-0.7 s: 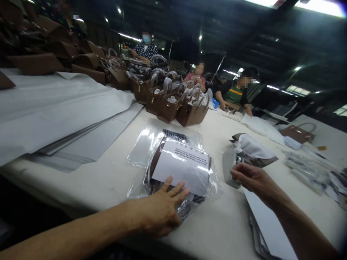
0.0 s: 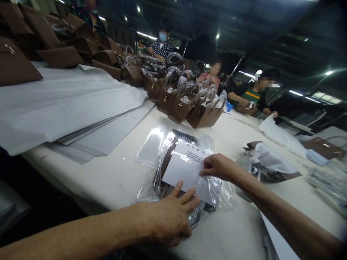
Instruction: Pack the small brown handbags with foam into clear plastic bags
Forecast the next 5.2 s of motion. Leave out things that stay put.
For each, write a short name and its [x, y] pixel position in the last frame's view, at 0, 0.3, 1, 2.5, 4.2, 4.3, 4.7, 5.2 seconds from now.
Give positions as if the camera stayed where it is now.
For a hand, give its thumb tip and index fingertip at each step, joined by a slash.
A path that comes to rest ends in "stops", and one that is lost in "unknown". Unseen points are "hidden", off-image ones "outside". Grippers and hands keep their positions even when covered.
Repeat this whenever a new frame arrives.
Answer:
brown handbag with white foam in a clear plastic bag: [189, 176] [191, 175] [192, 175] [189, 186] [189, 196] [188, 195] [191, 196] [194, 186]
left hand: [181, 241]/[185, 239] [182, 238]/[186, 238] [183, 238]/[189, 236] [121, 217]/[124, 218] [143, 200]/[144, 203] [149, 207]/[148, 205] [167, 193]/[166, 194] [175, 174]/[174, 175]
right hand: [201, 174]/[207, 170] [212, 166]/[222, 160] [199, 191]/[199, 171] [150, 250]/[155, 224] unknown

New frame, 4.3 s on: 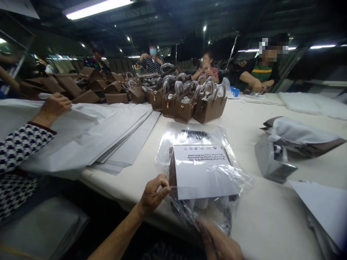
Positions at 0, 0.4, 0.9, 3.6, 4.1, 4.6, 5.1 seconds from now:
brown handbag with white foam in a clear plastic bag: [202, 181] [205, 180] [206, 173] [202, 175] [201, 175] stops
left hand: [170, 192]/[170, 192] [182, 180]/[182, 182] [187, 166]/[187, 167] [189, 164]/[186, 163] stops
right hand: [205, 234]/[197, 221] [204, 215]/[197, 215] [206, 192]/[198, 198] [276, 170]/[283, 176] [198, 164]/[207, 166] [199, 165]/[199, 153] [204, 161]/[202, 155]

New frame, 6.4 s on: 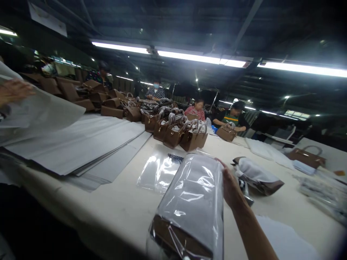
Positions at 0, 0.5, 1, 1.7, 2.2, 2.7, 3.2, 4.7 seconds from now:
brown handbag with white foam in a clear plastic bag: [192, 206] [219, 210] [216, 249] [216, 226] [213, 219] [211, 217] [223, 217] [232, 227]
right hand: [226, 168]/[215, 161] [244, 171]/[224, 169] [243, 184]/[216, 189] [242, 171]/[221, 172] [236, 190]/[232, 190] [239, 195]/[242, 180] [241, 183]/[236, 182] [315, 227]/[288, 211]

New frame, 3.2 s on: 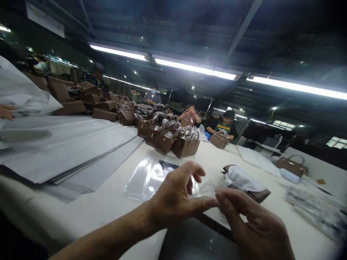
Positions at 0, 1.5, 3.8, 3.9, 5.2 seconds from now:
brown handbag with white foam in a clear plastic bag: [200, 237] [208, 247] [178, 240] [180, 238] outside
left hand: [214, 204]/[204, 186] [188, 245]/[195, 250] [167, 251]/[179, 193] [168, 252]/[180, 193] [187, 259]/[182, 259]
right hand: [220, 198]/[216, 196] [288, 245]/[265, 227] unknown

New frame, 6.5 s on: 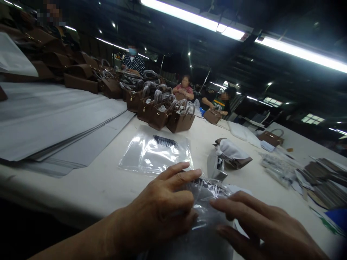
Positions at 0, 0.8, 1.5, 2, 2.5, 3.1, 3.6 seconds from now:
brown handbag with white foam in a clear plastic bag: [201, 227] [199, 227] [203, 217] [194, 208] [196, 190] [192, 190] [200, 192]
left hand: [196, 214]/[187, 218] [197, 229]/[188, 221] [206, 236]/[194, 206] [199, 162]/[198, 153] [192, 245]/[190, 198] [187, 240]/[188, 226] [207, 229]/[202, 235]
right hand: [218, 228]/[207, 207] [204, 222]/[212, 233] unknown

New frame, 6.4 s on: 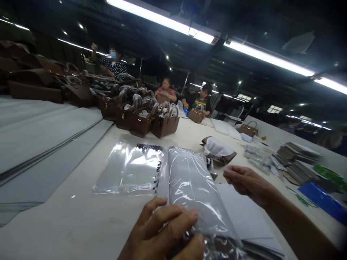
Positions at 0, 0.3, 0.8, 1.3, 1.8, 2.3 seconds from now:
brown handbag with white foam in a clear plastic bag: [194, 199] [196, 207] [191, 213] [192, 212] [195, 211] [202, 208]
left hand: [192, 250]/[200, 245] [197, 257]/[203, 246] [191, 250]/[200, 245] [190, 259]/[198, 254] outside [195, 246]/[207, 243]
right hand: [222, 171]/[227, 179] [213, 220]/[223, 226] [206, 238]/[217, 232] [199, 225]/[208, 221] [198, 226]/[200, 193] [229, 209]/[215, 184]

